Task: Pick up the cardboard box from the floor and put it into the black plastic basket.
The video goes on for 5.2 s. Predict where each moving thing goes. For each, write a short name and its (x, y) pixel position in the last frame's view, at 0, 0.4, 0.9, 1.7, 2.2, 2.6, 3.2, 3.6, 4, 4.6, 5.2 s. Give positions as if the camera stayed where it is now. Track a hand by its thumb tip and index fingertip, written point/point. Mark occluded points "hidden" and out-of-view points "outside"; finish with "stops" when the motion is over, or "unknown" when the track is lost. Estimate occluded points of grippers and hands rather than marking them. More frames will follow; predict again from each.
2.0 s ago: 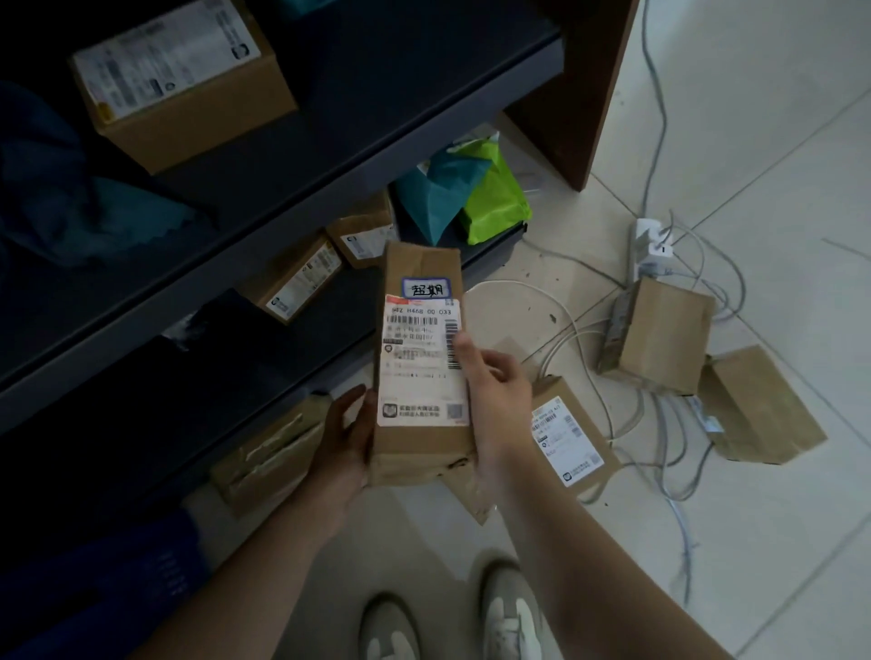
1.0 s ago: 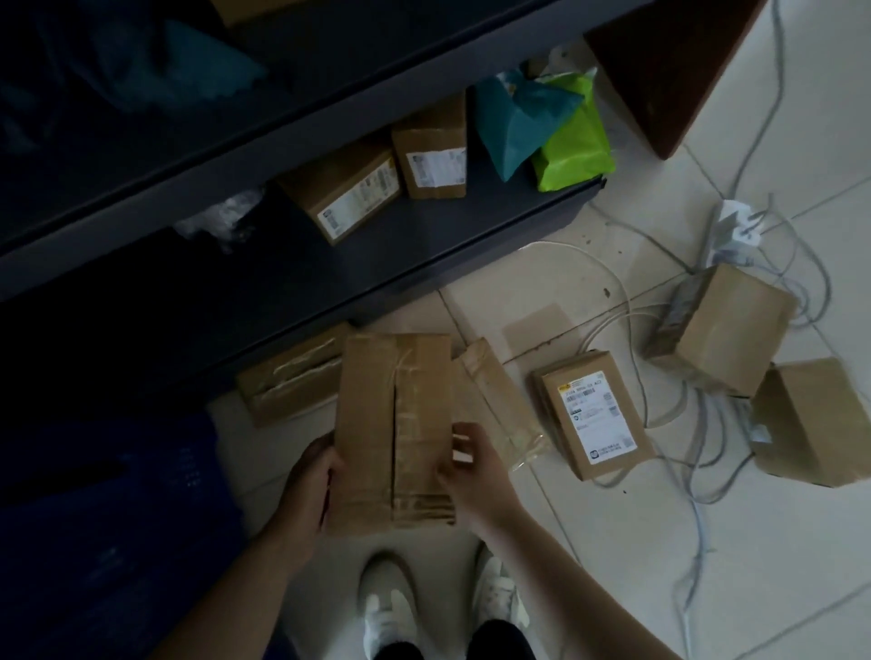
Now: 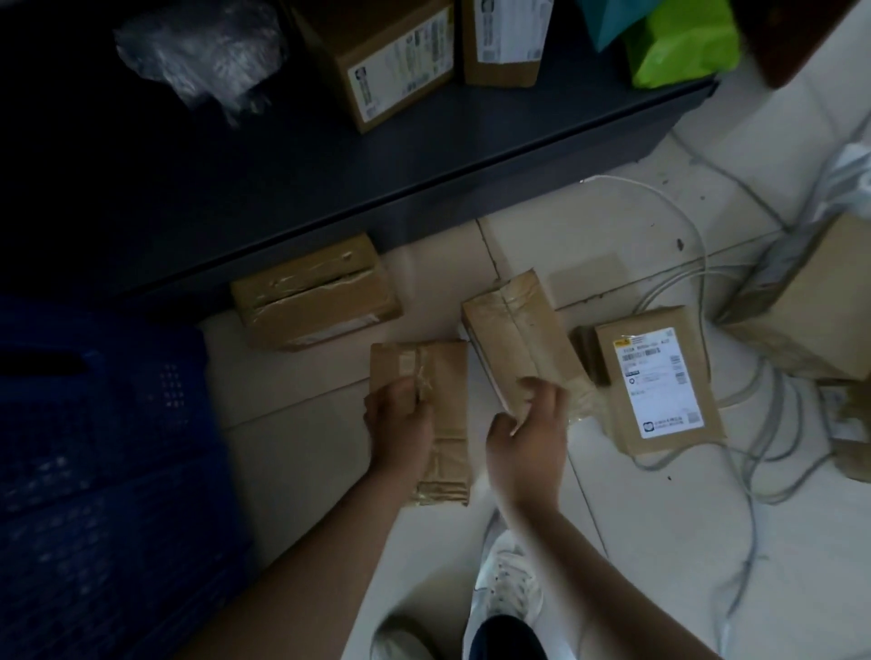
narrow cardboard box with split seam and red-marked label: (421, 419) (398, 474) (398, 474) (398, 474) (398, 474) (398, 474) (398, 474) hidden hidden hidden hidden
cardboard box with yellow-and-black-marked label: (525, 347) (560, 350) (602, 261) (416, 311) (395, 325) (414, 331) (400, 348) (410, 410) (406, 414) hidden hidden
left hand: (425, 403)/(421, 384) (505, 344)/(513, 323) (576, 296)/(460, 228) (378, 335)/(380, 331) (408, 353)/(352, 324) (359, 306)/(324, 291) (376, 322)/(329, 326) (340, 374)/(380, 387) (348, 366)/(392, 382) unknown
right hand: (510, 424)/(517, 384) (575, 355)/(577, 364) (601, 282)/(646, 269) (481, 303)/(471, 298) (472, 316)/(487, 311) (496, 349)/(479, 342) (468, 359)/(469, 335) (486, 360)/(427, 383) (481, 351)/(423, 375) unknown

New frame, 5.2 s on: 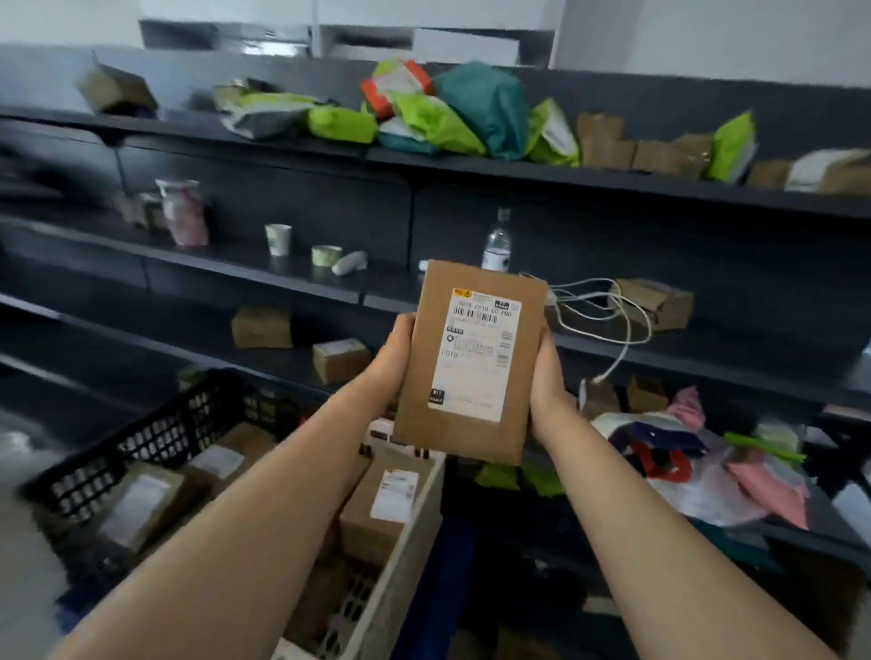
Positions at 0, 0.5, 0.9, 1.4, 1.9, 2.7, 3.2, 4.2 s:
narrow cardboard box with split seam and red-marked label: hidden hidden hidden (160, 400) (187, 366) (202, 374) hidden hidden
cardboard box with yellow-and-black-marked label: (471, 361) (128, 305) (188, 373) (214, 401) (242, 407) (217, 420) hidden hidden
left hand: (410, 315)/(440, 338) (64, 277)/(84, 304) (150, 353)/(169, 369) (204, 376)/(205, 387) (237, 372)/(242, 412) (300, 388)/(287, 399) outside outside
right hand: (534, 322)/(494, 339) (194, 264)/(155, 284) (234, 344)/(207, 356) (255, 391)/(234, 394) (277, 373)/(278, 405) (307, 406)/(303, 412) outside outside

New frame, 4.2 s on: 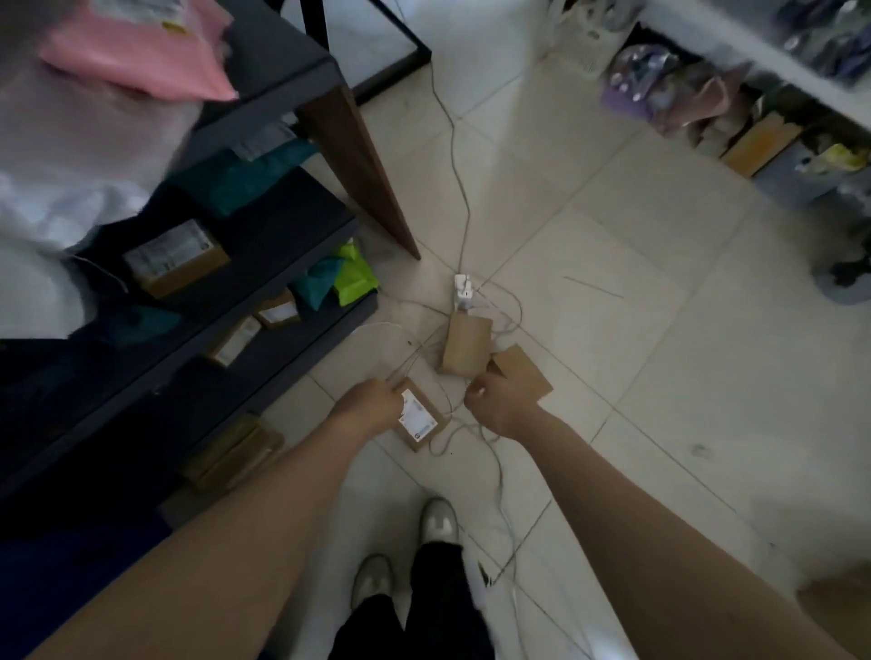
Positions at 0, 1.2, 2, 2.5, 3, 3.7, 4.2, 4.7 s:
flat cardboard box with yellow-cornered label: (416, 414) (413, 361) (415, 338) (407, 353) (397, 364) (410, 397) (402, 406) (402, 406)
left hand: (393, 391)/(391, 407) (391, 359)/(379, 356) (375, 329)/(384, 333) (369, 342)/(381, 356) (376, 346)/(375, 341) (404, 405)/(394, 387) (451, 354)/(442, 345) (453, 341)/(428, 324)
right hand: (476, 395)/(475, 403) (433, 358)/(426, 349) (448, 329)/(434, 327) (427, 337)/(416, 339) (423, 342)/(417, 346) (420, 404)/(429, 386) (476, 358)/(488, 347) (474, 346)/(482, 341)

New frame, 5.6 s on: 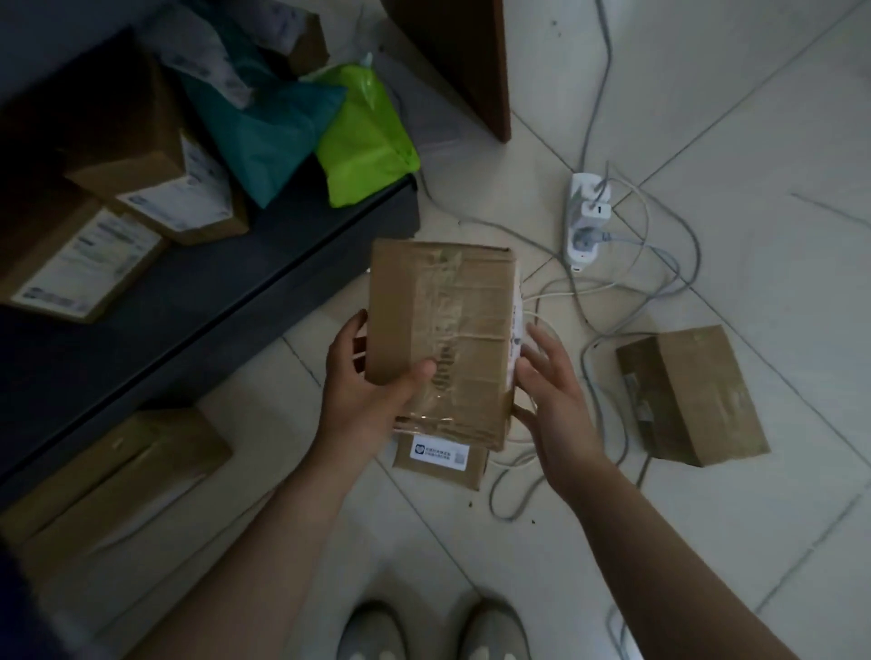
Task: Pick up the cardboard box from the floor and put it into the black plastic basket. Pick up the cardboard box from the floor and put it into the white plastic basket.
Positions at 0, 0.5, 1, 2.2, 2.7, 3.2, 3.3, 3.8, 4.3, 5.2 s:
taped cardboard box with scribbled label: (442, 340) (467, 338) (455, 394) hidden hidden hidden hidden hidden hidden hidden
left hand: (435, 360)/(372, 306) (394, 317)/(410, 308) (393, 365)/(432, 388) unknown
right hand: (519, 347)/(516, 323) (550, 318)/(490, 329) (517, 342)/(472, 366) unknown

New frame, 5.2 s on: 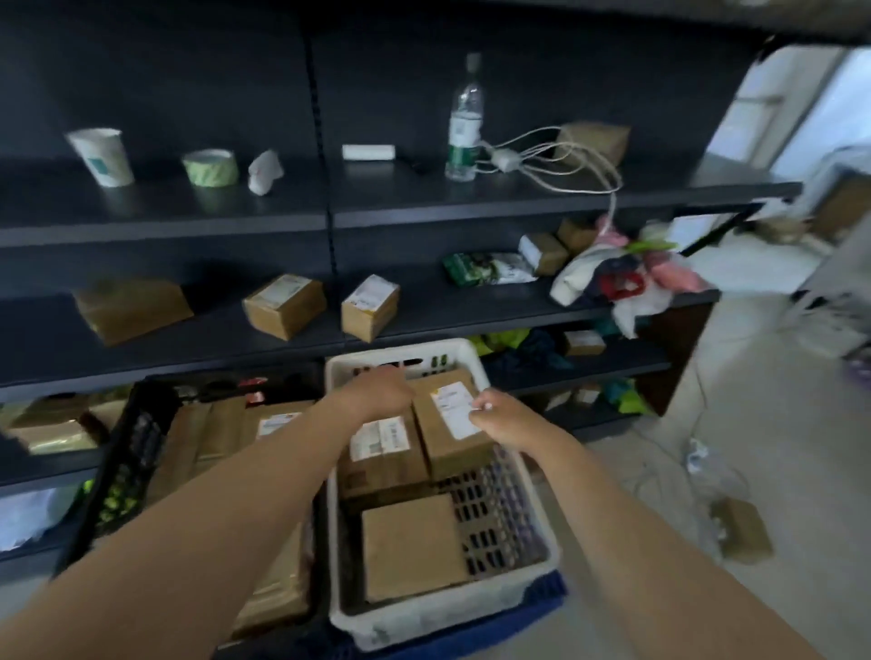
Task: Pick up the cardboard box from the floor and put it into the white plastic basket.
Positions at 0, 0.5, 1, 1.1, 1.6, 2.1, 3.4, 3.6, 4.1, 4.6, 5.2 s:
cardboard box with torn wraparound label: (742, 528) (742, 528) (742, 528) (742, 528) (742, 528) (748, 521) (739, 479) (735, 465) (689, 462) (595, 508) (575, 509)
left hand: (411, 393)/(398, 404) (736, 447)/(716, 451) (847, 413)/(829, 422) (857, 412)/(840, 420) (819, 452)/(809, 458) (740, 519)/(730, 518) (724, 462)/(719, 463) (722, 449)/(724, 450) (667, 447)/(671, 459) (573, 507)/(570, 511) (518, 474)/(503, 475)
right hand: (472, 410)/(472, 406) (821, 503)/(842, 518) outside outside (854, 470)/(848, 478) (757, 519)/(766, 520) (766, 488)/(753, 482) (760, 471)/(758, 469) (698, 463)/(698, 463) (611, 515)/(601, 512) (564, 470)/(563, 463)

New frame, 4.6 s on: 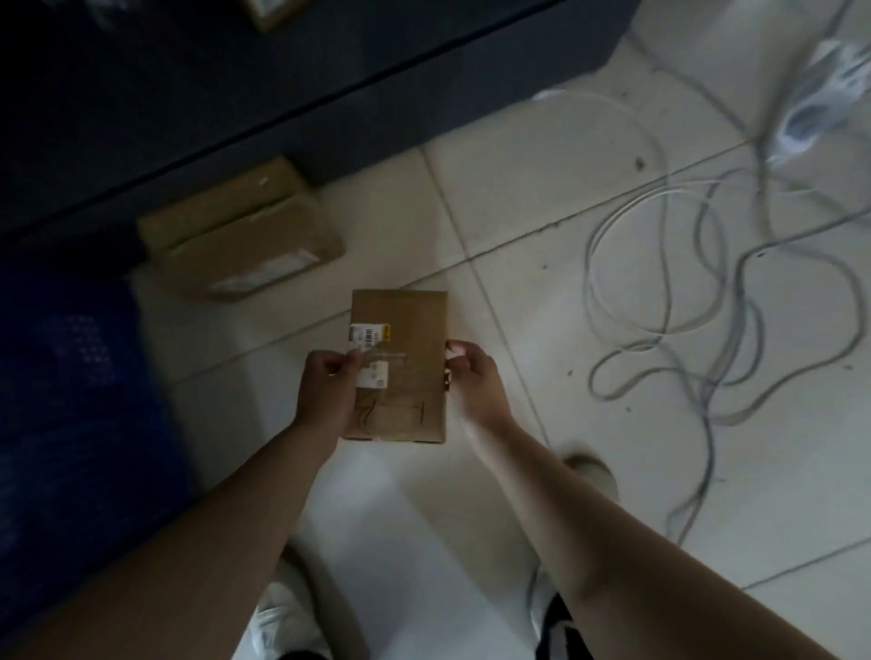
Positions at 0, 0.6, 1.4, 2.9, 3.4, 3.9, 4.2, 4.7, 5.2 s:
cardboard box with torn wraparound label: (397, 365) (323, 383) (323, 383) hidden hidden hidden hidden hidden hidden
cardboard box with handwritten 5-1: (241, 229) (241, 229) (249, 295) hidden hidden hidden hidden hidden hidden
left hand: (353, 350)/(349, 361) (176, 284)/(153, 286) (52, 316)/(72, 324) unknown
right hand: (460, 364)/(431, 357) (323, 247)/(338, 217) (218, 202)/(245, 197) unknown

